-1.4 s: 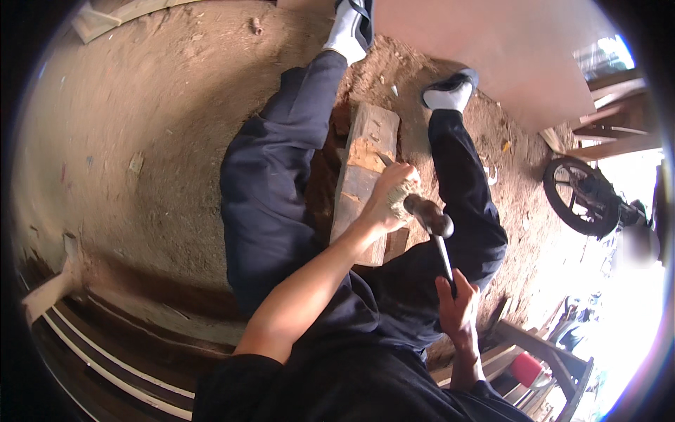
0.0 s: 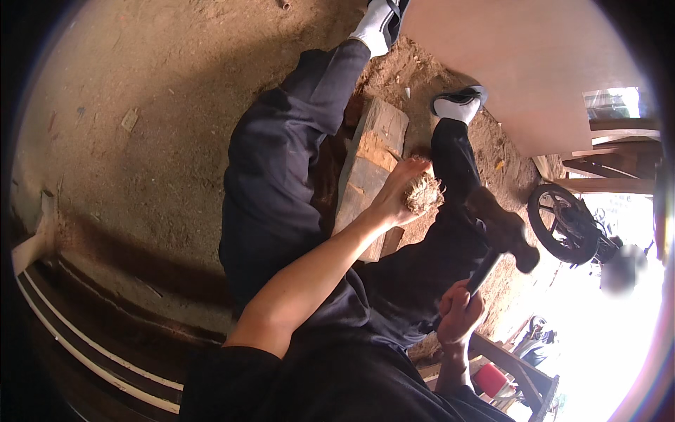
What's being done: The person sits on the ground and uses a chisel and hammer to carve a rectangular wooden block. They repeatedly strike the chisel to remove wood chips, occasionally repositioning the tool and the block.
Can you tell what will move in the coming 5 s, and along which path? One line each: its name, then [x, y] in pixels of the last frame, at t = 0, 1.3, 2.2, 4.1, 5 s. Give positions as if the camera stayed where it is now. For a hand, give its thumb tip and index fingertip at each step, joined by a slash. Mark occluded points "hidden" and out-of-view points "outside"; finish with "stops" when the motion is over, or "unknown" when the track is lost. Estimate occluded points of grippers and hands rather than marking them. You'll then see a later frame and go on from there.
ball-peen hammer: [489, 262] [454, 235] [468, 236] [441, 246] [466, 275]
left hand: [433, 192]/[427, 177] [436, 189]/[430, 165] [425, 170]/[426, 175] [435, 201]/[433, 185] [422, 196]/[423, 187]
right hand: [451, 280]/[444, 288] [442, 270]/[438, 286] [446, 273]/[438, 285] [423, 283]/[422, 290] [453, 306]/[432, 306]

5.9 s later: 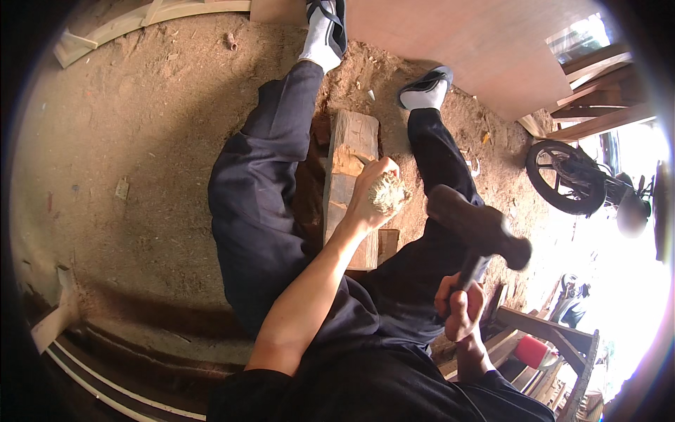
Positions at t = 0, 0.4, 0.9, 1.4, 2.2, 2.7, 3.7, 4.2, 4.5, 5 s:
ball-peen hammer: [475, 258] [444, 220] [413, 227] [409, 228] [407, 250] [401, 217] [389, 217] stops
chisel with frayed wooden handle: [381, 185] [343, 168] [366, 137] [374, 142] [397, 209] [343, 174] [325, 162] [354, 144] [365, 159] [392, 229]
left hand: [401, 187]/[394, 177] [373, 152]/[357, 151] [392, 146]/[385, 141] [398, 152]/[394, 153] [416, 220]/[415, 205] [369, 184]/[346, 146] [322, 151]/[318, 132] [364, 144]/[365, 132] [388, 163]/[376, 155] [403, 244]/[385, 228]
right hand: [461, 294]/[442, 296] [434, 253]/[427, 270] [408, 257]/[407, 269] [403, 260]/[404, 271] [397, 263]/[398, 268] [391, 228]/[389, 225] [378, 224]/[378, 221] stops

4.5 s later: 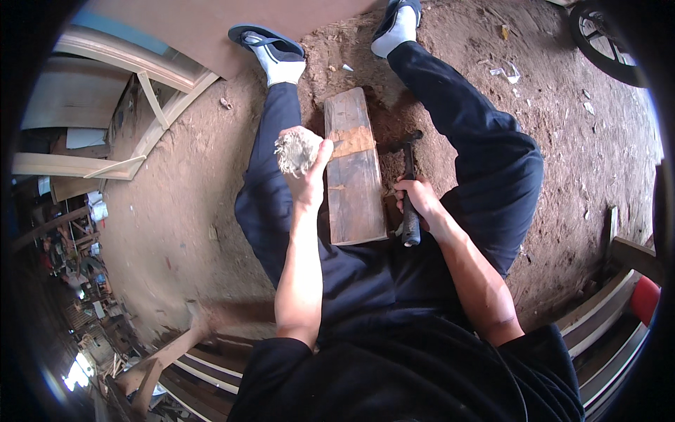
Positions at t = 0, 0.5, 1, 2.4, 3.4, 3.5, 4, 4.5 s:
chisel with frayed wooden handle: [303, 152] [356, 199] [358, 201] [363, 179] [362, 180] [367, 184] [368, 178] [341, 170]
left hand: [331, 140]/[313, 142] [357, 213]/[364, 198] [360, 203]/[368, 199] [369, 177]/[374, 173] [368, 188]/[375, 182] [373, 187]/[379, 184] [381, 185]/[382, 174] [340, 163]/[354, 163]

